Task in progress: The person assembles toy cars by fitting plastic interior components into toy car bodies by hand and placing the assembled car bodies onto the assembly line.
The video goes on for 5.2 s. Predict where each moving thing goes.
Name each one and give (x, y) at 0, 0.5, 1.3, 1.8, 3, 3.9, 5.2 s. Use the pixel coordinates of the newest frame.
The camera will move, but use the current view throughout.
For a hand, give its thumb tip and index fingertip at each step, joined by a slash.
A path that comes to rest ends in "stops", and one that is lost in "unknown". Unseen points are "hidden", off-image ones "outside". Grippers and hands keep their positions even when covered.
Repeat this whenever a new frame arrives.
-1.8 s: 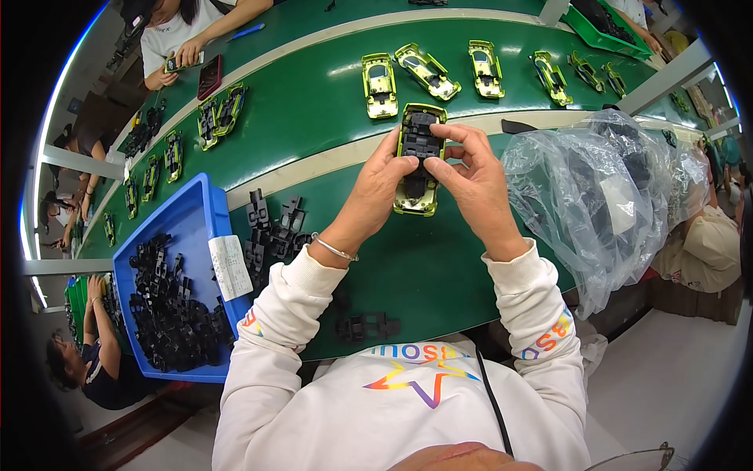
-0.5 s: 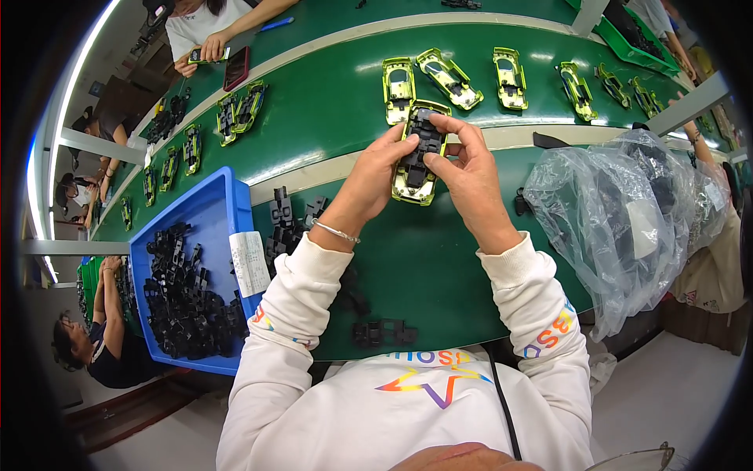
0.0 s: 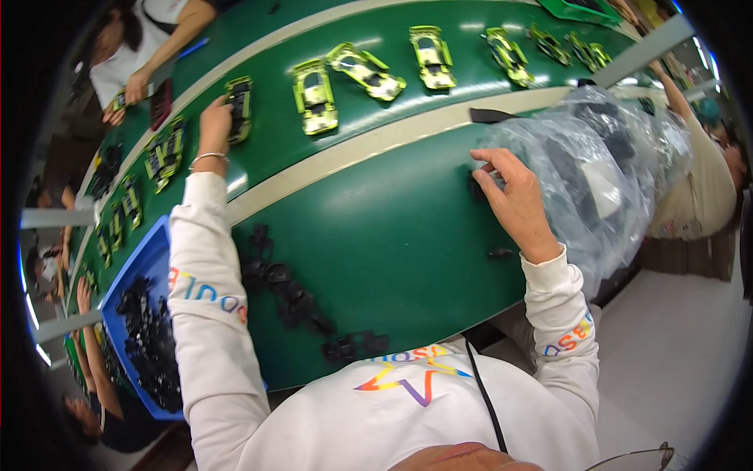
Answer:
lime green toy car body: (238, 110) (196, 151) stops
lime green toy car body: (314, 97) (314, 97) (284, 114) (333, 153) (350, 159) (359, 178) (334, 164)
black plastic car interior: hidden hidden (413, 219) (432, 198) (344, 166) (352, 177) (336, 167)
black plastic car interior: hidden hidden (389, 241) (411, 235) stops
left hand: (217, 108)/(211, 99) (295, 81)/(295, 77) (280, 100)/(293, 95) (322, 133)/(335, 122) (321, 157)/(351, 134) (350, 171)/(359, 131) (325, 140)/(342, 132)
right hand: (473, 174)/(469, 156) (351, 304)/(329, 282) (438, 245)/(425, 229) (441, 220)/(444, 175) (374, 200)/(369, 157) (390, 216)/(375, 179) (470, 194)/(467, 187)

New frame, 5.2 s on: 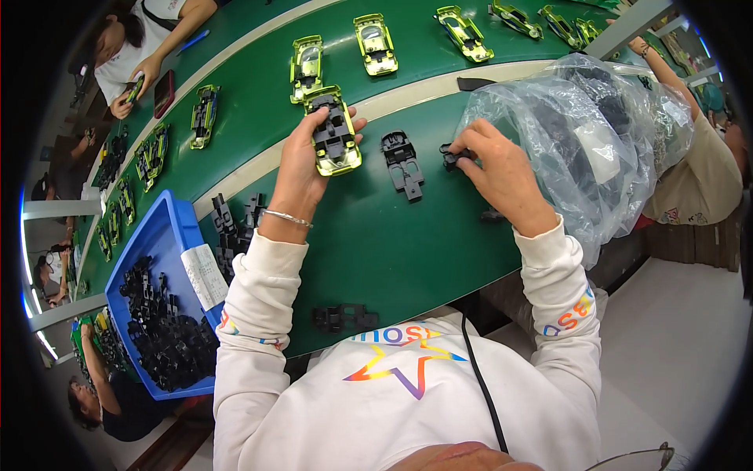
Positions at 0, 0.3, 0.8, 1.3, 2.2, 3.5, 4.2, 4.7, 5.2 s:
lime green toy car body: (332, 131) (330, 145) (279, 148) (282, 137) (290, 91) (190, 116) stops
lime green toy car body: (306, 68) (306, 68) (306, 68) (306, 68) hidden (298, 104) (336, 139) (336, 135) (345, 135)
black plastic car interior: (332, 131) (329, 143) (274, 140) (277, 127) (289, 86) (190, 115) stops
black plastic car interior: (401, 165) (401, 165) (401, 165) (401, 165) (401, 165) (417, 182) (325, 143) (323, 131) (327, 129)
small black plastic part: (453, 155) (395, 143) (364, 138) (372, 147) (309, 112) hidden hidden hidden hidden
left hand: (323, 109)/(340, 104) (337, 117)/(359, 106) (343, 127)/(346, 96) (359, 135)/(348, 88) (295, 97)/(296, 71) (307, 78)/(297, 82) (293, 124)/(346, 100) (306, 121)/(345, 102) (347, 122)/(350, 100)
right hand: (464, 159)/(460, 152) (395, 162)/(396, 126) (360, 130)/(366, 113) (375, 125)/(382, 117) (380, 129)/(381, 113) (427, 205)/(439, 166) (368, 173)/(372, 120) (380, 170)/(367, 130) (391, 170)/(376, 133)

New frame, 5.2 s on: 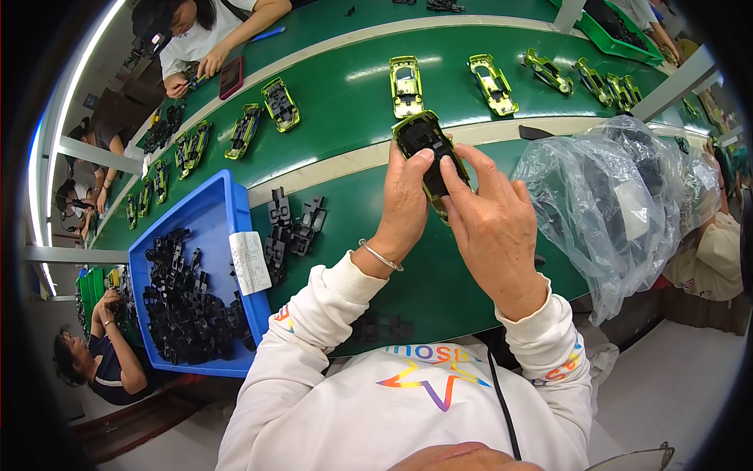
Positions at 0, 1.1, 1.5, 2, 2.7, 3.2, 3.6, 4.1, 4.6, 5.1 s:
lime green toy car body: (432, 162) (427, 150) (433, 162) (428, 161) (437, 158) (328, 97) (314, 102) (290, 105) stops
lime green toy car body: (406, 86) (406, 86) (406, 86) (406, 86) (406, 86) (406, 86) (406, 86) (361, 101) (381, 114) (389, 162)
black plastic car interior: (429, 155) (425, 145) (431, 152) (426, 149) (435, 147) (328, 95) (315, 99) (290, 104) stops
black plastic car interior: (384, 329) (384, 329) (384, 329) (384, 329) (384, 329) (384, 329) (371, 329) (462, 203) (497, 188) (455, 201)
small black plastic part: hidden (500, 191) (436, 172) (439, 179) (434, 182) (313, 111) hidden hidden hidden hidden
left hand: (425, 150)/(428, 129) (388, 124)/(418, 125) (405, 142)/(418, 122) (428, 171)/(419, 118) (426, 165)/(425, 121) (305, 92)/(306, 90) (307, 86)/(296, 67) (374, 74)/(353, 68) (379, 93)/(367, 95) (363, 114)/(389, 122)
right hand: (457, 202)/(452, 166) (508, 198)/(502, 186) (446, 163)/(448, 149) (443, 156)/(453, 153) (440, 157)/(441, 156) (527, 209)/(527, 191) (383, 334)/(361, 314) (452, 220)/(446, 180) (494, 202)/(503, 174) (453, 219)/(467, 183)

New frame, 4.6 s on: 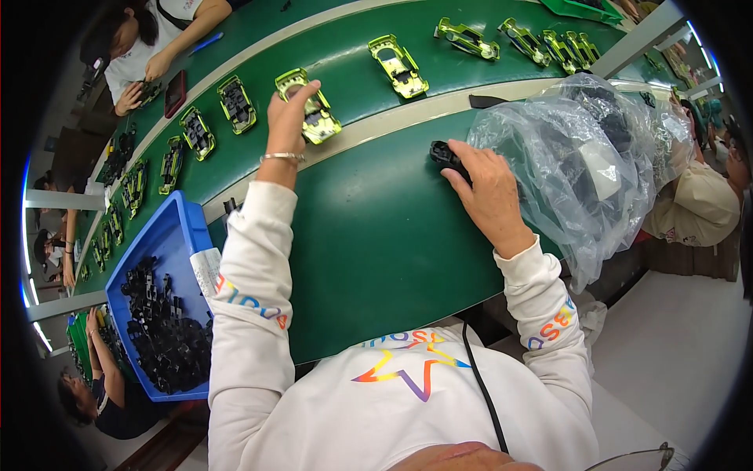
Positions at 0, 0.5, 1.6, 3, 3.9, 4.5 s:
lime green toy car body: (308, 106) (322, 151) (333, 140) (361, 150) (350, 162) (356, 162)
black plastic car interior: (451, 161) (408, 182) (345, 137) (367, 140) (359, 150) (360, 153)
left hand: (317, 82)/(306, 86) (299, 108)/(328, 111) (326, 137)/(344, 115) (326, 124)/(371, 114) (319, 128)/(365, 116) (343, 132)/(371, 127)
right hand: (450, 176)/(455, 146) (409, 201)/(418, 161) (360, 182)/(364, 144) (384, 190)/(369, 153) (377, 187)/(356, 142) (373, 188)/(364, 149)

